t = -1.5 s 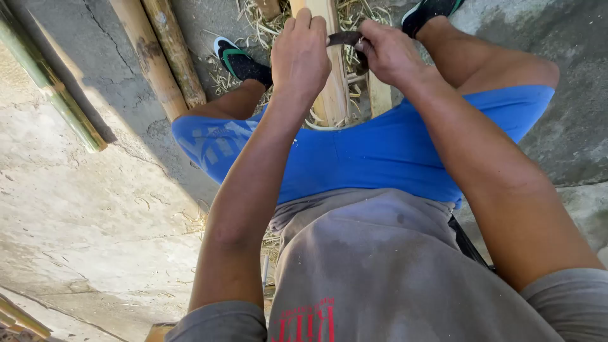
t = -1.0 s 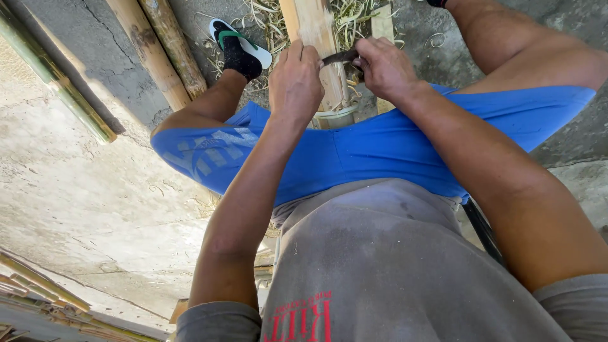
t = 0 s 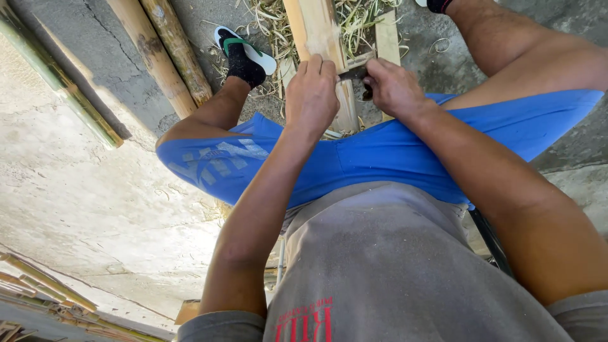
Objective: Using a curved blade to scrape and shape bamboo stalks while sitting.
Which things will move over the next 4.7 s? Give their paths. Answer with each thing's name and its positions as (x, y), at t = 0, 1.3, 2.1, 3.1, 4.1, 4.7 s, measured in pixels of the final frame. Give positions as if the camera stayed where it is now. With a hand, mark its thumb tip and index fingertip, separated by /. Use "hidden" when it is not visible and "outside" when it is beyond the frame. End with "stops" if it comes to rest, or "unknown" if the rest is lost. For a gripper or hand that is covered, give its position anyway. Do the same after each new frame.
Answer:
curved sickle blade: (357, 72) (345, 31) (359, 108) (375, 37) (428, 4) outside
partly peeled bamboo stalk with a green strip: (313, 27) (313, 27) (313, 27) (313, 27) (323, 31) (318, 3)
left hand: (326, 75)/(323, 72) (318, 35)/(312, 20) (342, 121)/(337, 116) (321, 75)/(288, 67) (354, 128)/(324, 127) (367, 83)/(312, 66)
right hand: (365, 75)/(371, 72) (353, 39)/(360, 35) (369, 109)/(368, 104) (394, 49)/(406, 49) (423, 20)/(423, 24) (418, 21)/(420, 24)

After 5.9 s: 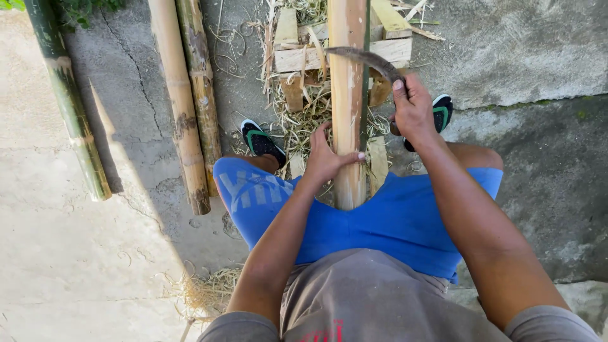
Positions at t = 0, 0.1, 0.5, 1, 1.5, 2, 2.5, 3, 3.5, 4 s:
curved sickle blade: (378, 63) (374, 66) (356, 12) (356, 5) (354, 114) (356, 118) (357, 71) (358, 24) (357, 165) (356, 14)
left hand: (359, 150)/(329, 124) (351, 136)/(319, 111) (327, 9)/(320, 9) unknown
right hand: (397, 81)/(396, 89) (393, 81)/(393, 87) (368, 19)/(374, 25) (367, 2)/(368, 3) (364, 119)/(375, 122) (365, 122)/(374, 125) (377, 5)/(381, 7) (370, 29)/(373, 26) (366, 167)/(373, 168) (366, 15)/(377, 20)

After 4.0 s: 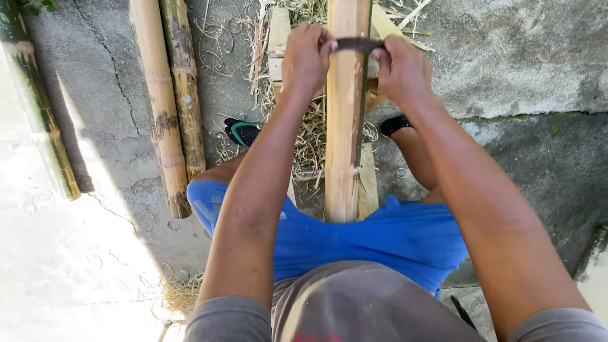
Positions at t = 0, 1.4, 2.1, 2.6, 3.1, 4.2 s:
curved sickle blade: (365, 45) (352, 183) outside (364, 9) (359, 121) (345, 68)
left hand: (334, 40)/(327, 43) (326, 181)/(322, 182) outside outside (321, 117)/(327, 118) (309, 41)/(303, 43)
right hand: (377, 48)/(388, 53) (362, 187)/(370, 190) outside/(391, 7) (372, 19)/(379, 31) (366, 124)/(376, 128) (378, 72)/(372, 59)

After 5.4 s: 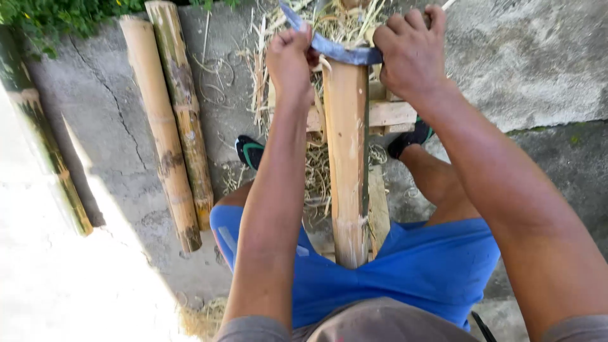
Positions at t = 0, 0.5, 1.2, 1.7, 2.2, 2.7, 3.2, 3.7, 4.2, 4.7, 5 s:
curved sickle blade: (350, 56) (353, 79) (357, 128) (359, 91) (369, 52) (362, 71) (372, 69) (395, 81) (380, 75) (372, 137) (365, 217)
left hand: (306, 41)/(306, 47) (315, 63)/(316, 64) (318, 101)/(321, 113) (310, 59)/(313, 75) (320, 24)/(319, 40) (321, 30)/(321, 51) (319, 36)/(319, 49) (353, 69)/(346, 65) (331, 64)/(329, 64) (326, 139)/(325, 142) (326, 224)/(325, 224)
right hand: (389, 57)/(387, 54) (395, 77)/(394, 76) (395, 121)/(388, 116) (387, 88)/(384, 87) (391, 70)/(387, 62) (383, 68)/(384, 67) (390, 79)/(387, 70) (398, 103)/(397, 102) (389, 85)/(392, 90) (387, 145)/(394, 144) (382, 222)/(386, 221)

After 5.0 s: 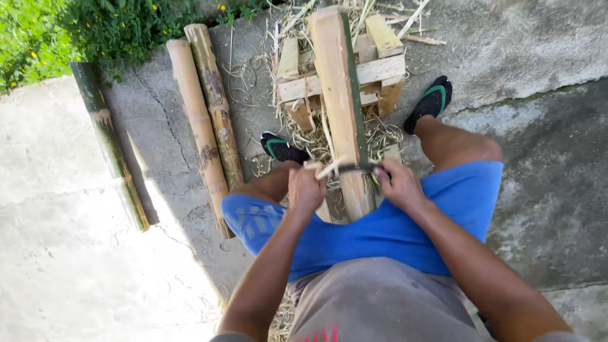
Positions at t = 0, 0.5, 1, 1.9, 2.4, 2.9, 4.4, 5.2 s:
curved sickle blade: (361, 167) (350, 37) (352, 66) (355, 153) (341, 26) (351, 27) (355, 67) (361, 197)
left hand: (324, 176)/(324, 177) (306, 47)/(306, 53) (310, 73)/(308, 75) (320, 159)/(320, 160) (301, 31)/(301, 34) (297, 33)/(297, 37) (309, 66)/(307, 71) (327, 197)/(327, 197)
right hand: (378, 172)/(383, 171) (365, 42)/(372, 49) (366, 67)/(374, 70) (370, 154)/(375, 152) (355, 31)/(358, 33) (359, 29)/(358, 29) (360, 68)/(362, 68) (372, 189)/(371, 185)

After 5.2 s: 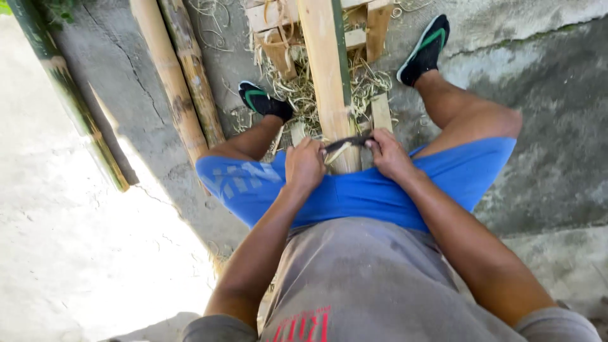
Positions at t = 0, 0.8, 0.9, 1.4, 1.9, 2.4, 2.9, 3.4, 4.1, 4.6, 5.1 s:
curved sickle blade: (356, 141) (357, 138) (361, 154) (437, 47) (428, 46) (429, 22) outside outside (344, 10) (355, 140) (347, 29)
partly peeled bamboo stalk with a green strip: (328, 55) (328, 55) (328, 55) (328, 55) (328, 55) (339, 35) (342, 39) stops
left hand: (320, 141)/(320, 142) (334, 148)/(328, 151) (337, 165)/(331, 166) (356, 127)/(339, 94) (272, 77)/(244, 75) (358, 99)/(328, 73) (343, 46)/(310, 19) outside (310, 14)/(303, 20) (326, 128)/(322, 128) (313, 43)/(311, 49)
right hand: (368, 132)/(367, 127) (369, 135)/(372, 132) (372, 151)/(373, 148) (425, 70)/(416, 75) (418, 73)/(408, 77) (421, 56)/(412, 62) outside outside (360, 10)/(367, 10) (369, 126)/(375, 126) (363, 38)/(372, 40)

